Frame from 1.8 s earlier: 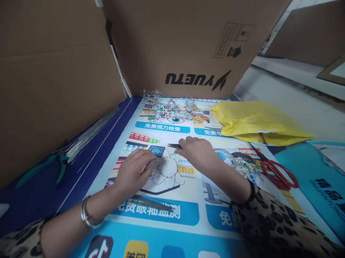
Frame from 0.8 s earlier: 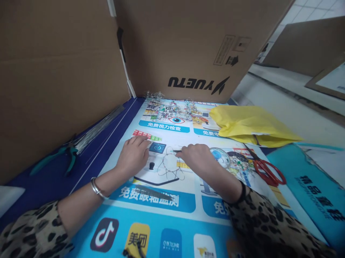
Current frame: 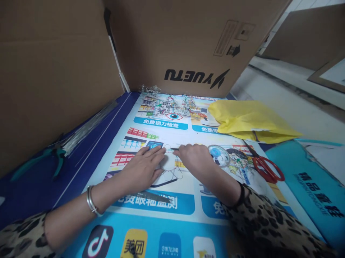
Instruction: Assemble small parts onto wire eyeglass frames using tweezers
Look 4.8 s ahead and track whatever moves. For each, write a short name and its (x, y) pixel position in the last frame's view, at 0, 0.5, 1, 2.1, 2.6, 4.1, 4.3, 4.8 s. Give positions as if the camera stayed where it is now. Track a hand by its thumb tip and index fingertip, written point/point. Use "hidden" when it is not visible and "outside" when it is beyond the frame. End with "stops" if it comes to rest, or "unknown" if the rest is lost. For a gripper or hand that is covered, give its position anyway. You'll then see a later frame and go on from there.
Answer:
yellow-handled needle-nose pliers: (178, 150) (181, 147) (174, 147) (185, 158) (181, 154) (179, 147) (180, 146) (180, 151)
left hand: (163, 170)/(168, 156) (162, 171)/(168, 155) (162, 172)/(167, 158) (146, 156)/(151, 155) (156, 170)/(162, 168) stops
right hand: (176, 152)/(184, 153) (176, 150)/(185, 148) (172, 150)/(179, 148) (181, 162)/(189, 160) (181, 159)/(187, 155) (179, 151)/(183, 148) (179, 150)/(184, 147) (183, 151)/(181, 146)

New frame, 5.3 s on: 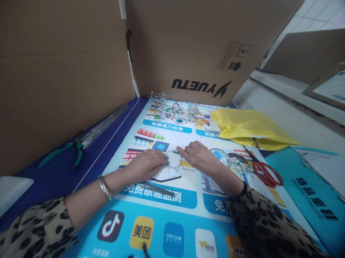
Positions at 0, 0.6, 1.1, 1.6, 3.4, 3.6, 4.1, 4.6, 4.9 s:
yellow-handled needle-nose pliers: (179, 152) (181, 149) (189, 136) (193, 138) (189, 138) stops
left hand: (164, 167)/(169, 166) (164, 163)/(170, 162) (158, 154)/(162, 152) (157, 154)/(162, 153) (144, 174)/(143, 175) (154, 189)/(156, 185) (159, 189)/(155, 192) (162, 184)/(159, 188) (162, 184)/(159, 189)
right hand: (186, 153)/(179, 149) (183, 152)/(182, 152) (188, 135)/(183, 138) (188, 141)/(186, 140) (185, 142)/(183, 143) stops

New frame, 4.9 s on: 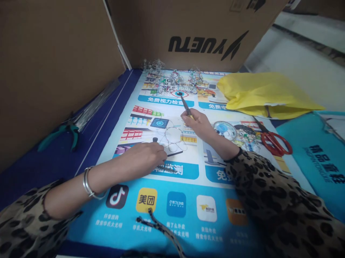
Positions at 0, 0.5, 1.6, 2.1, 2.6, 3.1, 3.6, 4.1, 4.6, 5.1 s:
yellow-handled needle-nose pliers: (188, 111) (188, 114) (188, 113) (188, 113) (188, 114) (188, 114) (187, 114) (185, 117) (184, 121) (189, 121)
left hand: (163, 159)/(160, 164) (164, 160)/(162, 163) (165, 161)/(162, 162) (166, 161)/(163, 161) (166, 163)/(165, 161) (166, 162)/(164, 161) (161, 158)/(162, 161) (160, 152)/(162, 152) (161, 145)/(162, 146) (174, 127)/(176, 129)
right hand: (184, 117)/(183, 119) (183, 119)/(183, 120) (183, 119)/(183, 120) (183, 119)/(183, 120) (183, 119)/(183, 120) (182, 119)/(183, 120) (182, 120)/(182, 120) (181, 122)/(182, 122) (179, 129)/(178, 130) (189, 129)/(187, 130)

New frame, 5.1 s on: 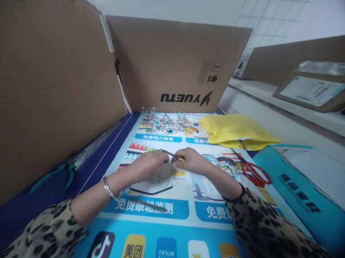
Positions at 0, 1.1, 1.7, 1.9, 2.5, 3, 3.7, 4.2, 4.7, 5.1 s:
left hand: (163, 162)/(164, 164) (160, 160)/(162, 161) (165, 155)/(164, 156) (165, 154)/(163, 155) (165, 155)/(163, 157) (165, 155)/(164, 157) (155, 145)/(155, 149) stops
right hand: (175, 164)/(174, 165) (172, 163)/(172, 165) (167, 158)/(169, 159) (166, 158)/(169, 159) (167, 157)/(169, 158) (167, 157)/(170, 158) (171, 157)/(171, 153) (174, 155)/(172, 152) stops

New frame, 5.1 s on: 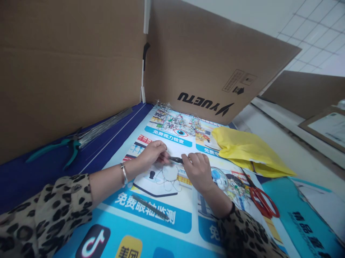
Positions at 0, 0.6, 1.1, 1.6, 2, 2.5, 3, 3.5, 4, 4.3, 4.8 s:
yellow-handled needle-nose pliers: (181, 161) (180, 161) (181, 163) (182, 165) (183, 159) (176, 164) (176, 164) (177, 164) (177, 167) (180, 170) (184, 161)
left hand: (168, 148)/(166, 150) (169, 148)/(166, 150) (170, 149)/(170, 153) (169, 151)/(171, 155) (167, 148)/(166, 150) (170, 152)/(168, 154) (171, 154)/(169, 155) (171, 153)/(168, 154) (171, 156)/(173, 160) (172, 161)/(174, 164) (169, 148)/(170, 152)
right hand: (186, 161)/(182, 156) (185, 162)/(182, 159) (181, 166)/(184, 166) (179, 168)/(180, 167) (183, 162)/(184, 158) (183, 164)/(179, 159) (182, 164)/(179, 160) (182, 165)/(179, 161) (178, 170)/(180, 171) (176, 171)/(178, 172) (180, 163)/(182, 161)

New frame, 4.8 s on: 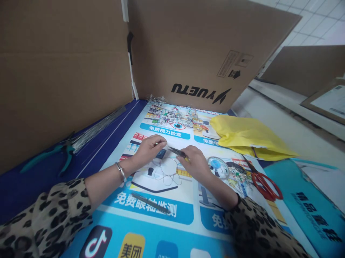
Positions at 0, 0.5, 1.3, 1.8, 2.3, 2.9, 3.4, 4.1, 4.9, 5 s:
yellow-handled needle-nose pliers: (182, 154) (180, 155) (184, 153) (186, 154) (188, 157) (189, 155) stops
left hand: (164, 143)/(166, 147) (166, 146)/(167, 149) (165, 145)/(167, 147) (163, 150)/(161, 153) (164, 148)/(164, 150) (165, 145)/(164, 147) (165, 146)/(165, 148) (167, 145)/(166, 146) (172, 154)/(172, 158) (172, 155)/(172, 159)
right hand: (178, 156)/(180, 155) (178, 158)/(179, 158) (181, 155)/(184, 154) (187, 156)/(187, 154) (189, 159)/(189, 157) (189, 157)/(189, 154) stops

